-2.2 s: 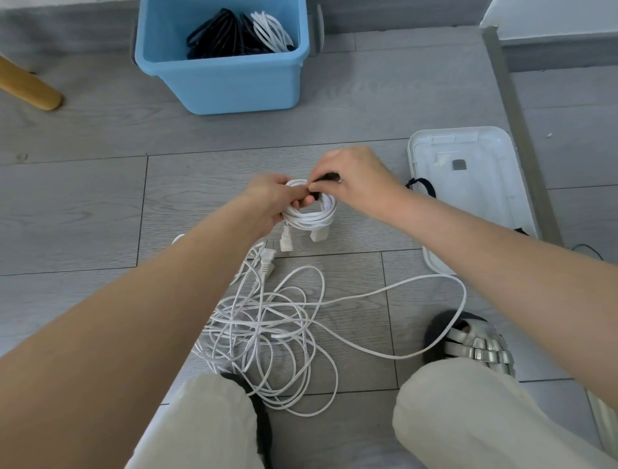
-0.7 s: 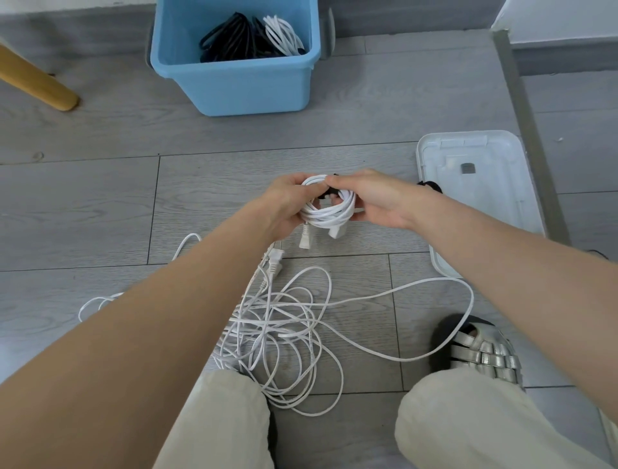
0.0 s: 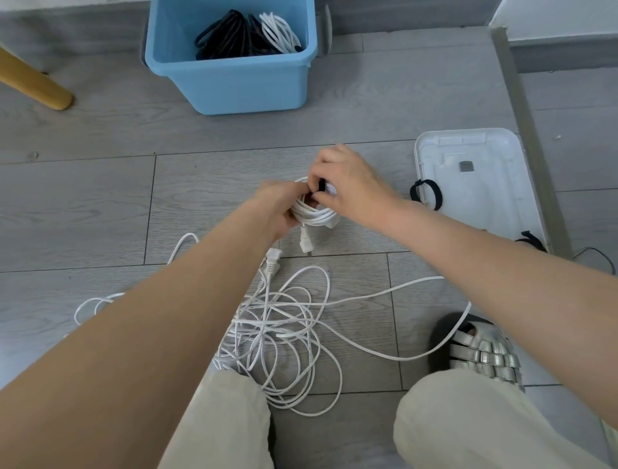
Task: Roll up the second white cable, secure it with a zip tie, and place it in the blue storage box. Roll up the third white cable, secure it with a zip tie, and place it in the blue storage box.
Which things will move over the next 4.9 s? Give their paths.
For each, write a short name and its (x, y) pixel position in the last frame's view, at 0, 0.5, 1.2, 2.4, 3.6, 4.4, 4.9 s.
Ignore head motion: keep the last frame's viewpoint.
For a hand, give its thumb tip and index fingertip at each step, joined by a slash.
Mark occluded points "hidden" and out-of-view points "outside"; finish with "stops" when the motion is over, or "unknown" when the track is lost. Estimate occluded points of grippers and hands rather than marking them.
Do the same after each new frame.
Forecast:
coiled white cable: (313, 207) (310, 201) (260, 96) (259, 29) stops
black cable tie strap: (322, 185) (311, 180) (279, 78) (275, 47) stops
long tangled white extension cable: (271, 334) (271, 334) (271, 334) (262, 309) (266, 248) (269, 243) (256, 235)
left hand: (318, 192)/(312, 189) (306, 181)/(313, 180) (232, 107)/(232, 110) (252, 254)/(252, 230) (244, 211)/(250, 200) (218, 213)/(230, 184) (207, 213)/(218, 192)
right hand: (316, 193)/(315, 189) (310, 172)/(314, 173) (268, 91)/(273, 85) (299, 152)/(291, 150) (334, 177)/(354, 166) (304, 204)/(276, 173) (235, 118)/(243, 136)

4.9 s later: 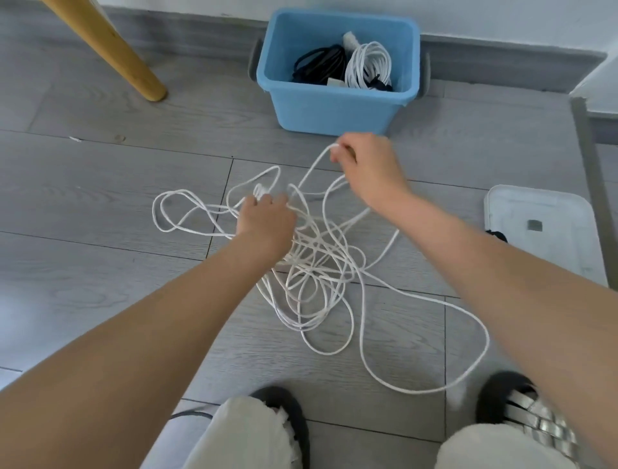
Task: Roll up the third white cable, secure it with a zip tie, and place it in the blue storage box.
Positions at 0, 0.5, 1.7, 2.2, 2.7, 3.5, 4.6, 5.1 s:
long tangled white extension cable: (311, 251) (297, 246) hidden hidden hidden hidden hidden hidden
left hand: (281, 224)/(291, 205) (258, 181)/(262, 188) unknown
right hand: (338, 143)/(337, 160) (365, 194)/(367, 203) unknown

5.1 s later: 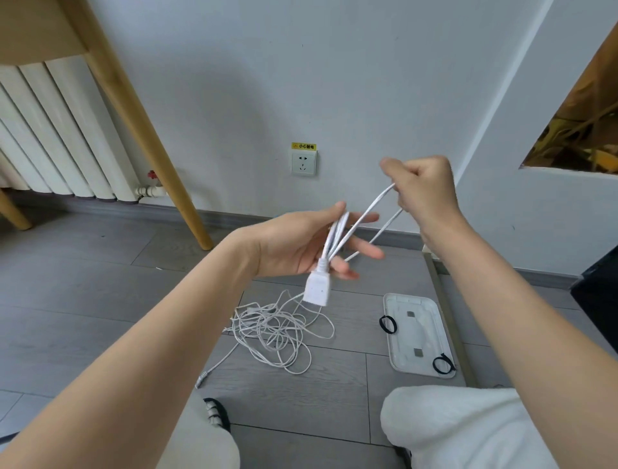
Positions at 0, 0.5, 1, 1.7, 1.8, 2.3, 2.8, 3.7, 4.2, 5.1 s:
long tangled white extension cable: (334, 239) (310, 218) (359, 232) (308, 232) (302, 232) (309, 220) (329, 192) (315, 192) (313, 229) (306, 205)
left hand: (350, 205)/(382, 223) (317, 189)/(331, 187) (376, 195)/(423, 211) (324, 222)/(317, 250) (316, 224)/(317, 248) (318, 194)/(328, 231) (333, 181)/(338, 215) (310, 159)/(337, 156) (327, 194)/(347, 212) (310, 169)/(306, 190)
right hand: (379, 161)/(412, 181) (318, 245)/(339, 271) (354, 193)/(366, 208) (343, 226)/(366, 247) (335, 233)/(354, 256) (347, 182)/(334, 198) (343, 117)/(328, 128) (323, 248)/(338, 275) (325, 208)/(344, 222) (329, 182)/(325, 206)

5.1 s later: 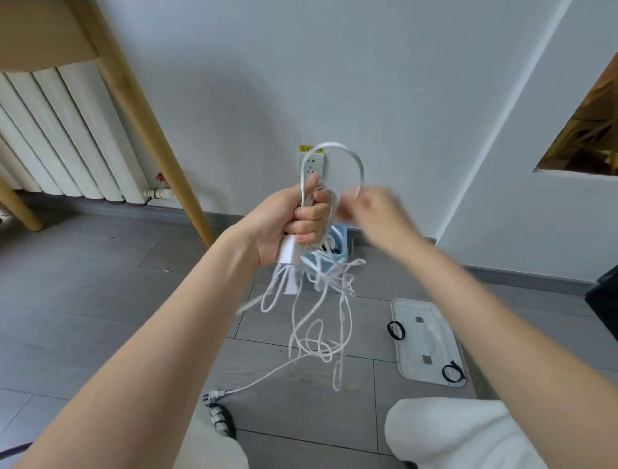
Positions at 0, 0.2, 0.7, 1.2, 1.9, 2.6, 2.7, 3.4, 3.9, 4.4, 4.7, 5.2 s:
long tangled white extension cable: (317, 213) (313, 208) (306, 209) (309, 218) (307, 219) (302, 227) (303, 234) (302, 216) (347, 240) (272, 178) (277, 178) (292, 182)
left hand: (321, 176)/(317, 199) (311, 171)/(311, 193) (312, 178)/(311, 199) (314, 191)/(315, 213) (313, 196)/(314, 218) (308, 202)/(311, 227) (313, 209)/(315, 232) (306, 187)/(319, 204) (359, 199)/(367, 230) (262, 142)/(284, 146) (269, 144)/(284, 144) (298, 149)/(320, 148)
right hand: (340, 188)/(336, 213) (347, 162)/(337, 189) (348, 178)/(336, 204) (339, 222)/(337, 249) (352, 175)/(342, 201) (333, 193)/(338, 216) (334, 177)/(357, 203) (315, 233)/(348, 260) (348, 214)/(349, 228) (316, 288)/(316, 301) (315, 232)/(311, 246) (321, 216)/(314, 234)

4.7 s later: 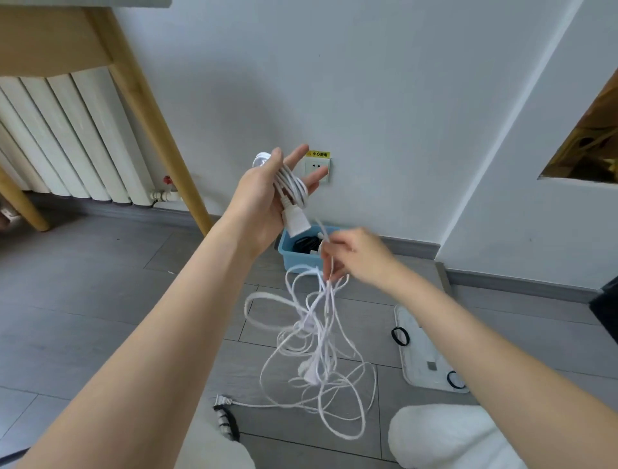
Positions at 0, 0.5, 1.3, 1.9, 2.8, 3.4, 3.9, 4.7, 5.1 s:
long tangled white extension cable: (289, 184) (303, 188) (286, 199) (300, 224) (298, 208) (315, 250) (307, 216) (309, 264) (310, 222)
left hand: (282, 150)/(295, 151) (311, 156)/(331, 155) (291, 169)/(299, 174) (314, 211)/(310, 212) (287, 165)/(322, 185) (341, 239)/(313, 262) (316, 189)/(305, 207) (337, 264)/(338, 268) (330, 202)/(324, 227)
right hand: (325, 236)/(320, 250) (331, 221)/(323, 239) (328, 240)/(325, 260) (334, 226)/(330, 246) (315, 261)/(339, 287) (335, 280)/(342, 294) (345, 186)/(332, 204) (331, 204)/(322, 223) (319, 282)/(314, 276)

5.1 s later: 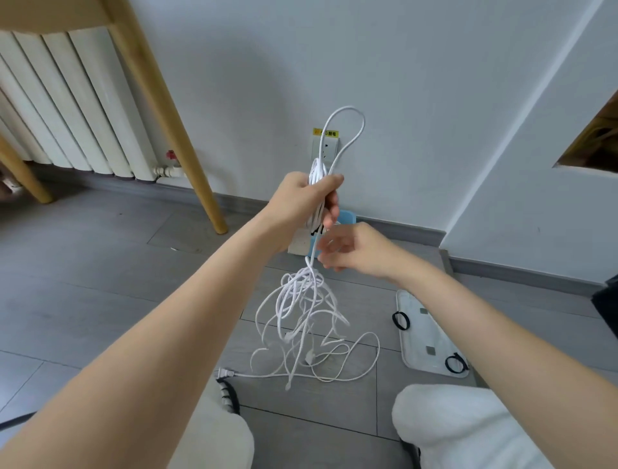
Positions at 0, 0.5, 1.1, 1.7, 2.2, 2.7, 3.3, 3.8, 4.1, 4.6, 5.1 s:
long tangled white extension cable: (318, 198) (325, 161) (300, 222) (314, 239) (327, 230) (322, 245) (326, 237) (324, 227) (326, 231) (325, 228) (341, 231)
left hand: (339, 178)/(333, 203) (342, 140)/(331, 164) (317, 186)/(307, 208) (316, 228)/(312, 233) (324, 205)/(315, 220) (348, 220)/(343, 226) (343, 206)/(339, 211) (334, 210)/(334, 211) (334, 212)/(335, 213) (330, 213)/(329, 215) (361, 231)/(358, 225)
right hand: (324, 261)/(320, 255) (318, 288)/(319, 293) (338, 189)/(332, 195) (366, 196)/(360, 193) (359, 182)/(357, 182) (338, 207)/(337, 212) (360, 196)/(376, 225) (350, 180)/(350, 199) (344, 199)/(345, 220) (379, 166)/(370, 186) (370, 171)/(362, 192)

